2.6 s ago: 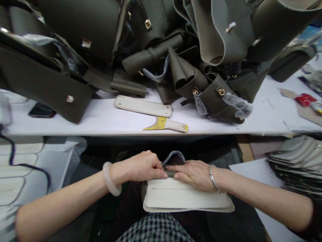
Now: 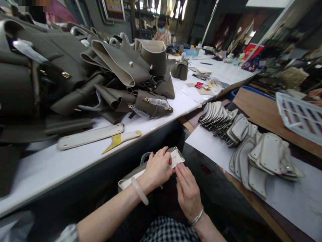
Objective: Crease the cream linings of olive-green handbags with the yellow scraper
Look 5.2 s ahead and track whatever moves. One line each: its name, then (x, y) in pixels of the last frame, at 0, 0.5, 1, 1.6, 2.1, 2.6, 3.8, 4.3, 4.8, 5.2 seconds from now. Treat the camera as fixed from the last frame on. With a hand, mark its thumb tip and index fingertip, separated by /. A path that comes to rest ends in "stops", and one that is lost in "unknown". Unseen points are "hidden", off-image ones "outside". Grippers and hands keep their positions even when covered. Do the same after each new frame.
yellow scraper: (121, 140) (121, 140) (121, 140) (121, 140) (121, 140) (121, 140) hidden hidden hidden (197, 175)
left hand: (171, 169)/(170, 165) (153, 185)/(154, 183) (138, 195)/(138, 198) (121, 203)/(113, 190) unknown
right hand: (179, 179)/(175, 167) (164, 190)/(161, 178) (155, 201)/(150, 188) (141, 211)/(134, 199) (141, 211)/(134, 198) (138, 211)/(133, 199) unknown

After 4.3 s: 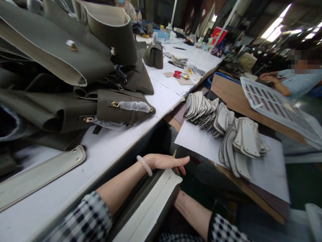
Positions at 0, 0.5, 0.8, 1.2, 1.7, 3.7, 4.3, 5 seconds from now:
olive-green handbag with cream lining: (145, 212) (144, 216) (145, 213) (149, 208) (149, 206) (149, 212) (151, 210) (150, 214)
yellow scraper: hidden hidden (199, 191) (192, 188) (189, 189) (179, 170) (157, 160) (181, 161)
left hand: (189, 157)/(186, 178) (178, 183)/(185, 178) (181, 181)/(186, 171) (181, 180)/(181, 157) (179, 179)/(180, 155) (168, 167)/(172, 166) (168, 167)/(173, 170) (165, 166)/(160, 157)

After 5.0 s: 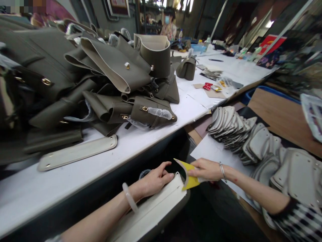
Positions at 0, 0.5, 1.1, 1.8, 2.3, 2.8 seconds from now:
olive-green handbag with cream lining: (152, 212) (156, 206) (158, 206) (157, 205) (154, 208) (150, 210)
yellow scraper: (192, 175) (186, 168) (187, 170) (187, 173) hidden hidden
left hand: (175, 173)/(172, 164) (173, 173)/(170, 156) (175, 173)/(180, 164) (174, 173)/(177, 176) unknown
right hand: (187, 171)/(194, 175) (171, 162)/(179, 160) (171, 164)/(180, 161) (171, 163)/(181, 165) unknown

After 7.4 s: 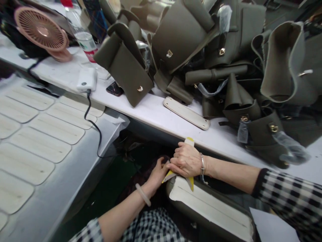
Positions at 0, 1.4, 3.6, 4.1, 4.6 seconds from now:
yellow scraper: (185, 171) (201, 168) (169, 216) (173, 212) (175, 211)
left hand: (171, 161)/(168, 158) (179, 177)/(186, 170) unknown
right hand: (166, 167)/(177, 165) (198, 153)/(183, 151) (168, 203)/(156, 200) (175, 197)/(159, 196) (174, 194)/(159, 198)

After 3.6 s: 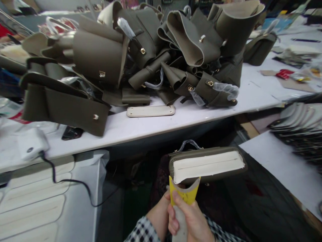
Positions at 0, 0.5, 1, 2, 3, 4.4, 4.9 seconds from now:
olive-green handbag with cream lining: hidden hidden hidden (214, 151) (213, 164) (209, 162) (207, 163)
yellow scraper: (182, 200) (183, 195) (185, 192) (190, 186) (194, 111) (191, 111) (191, 111)
right hand: (173, 191)/(168, 197) (176, 182)/(168, 192) (175, 180)/(169, 194) (178, 179)/(177, 200) (193, 117)/(194, 115) (232, 126)/(224, 126) (240, 150)/(231, 145)

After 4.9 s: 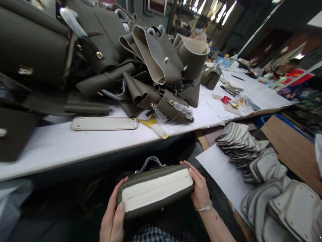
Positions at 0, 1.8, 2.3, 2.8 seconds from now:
olive-green handbag with cream lining: (156, 190) (163, 201) (166, 204) (166, 204)
olive-green base panel with metal feet: hidden hidden (280, 148) (171, 208)
left hand: (124, 199)/(124, 182) (127, 182)/(130, 177) (117, 184)/(118, 168) (124, 220)/(124, 224)
right hand: (191, 169)/(186, 162) (309, 169)/(287, 163) outside/(320, 161) (207, 188)/(202, 188)

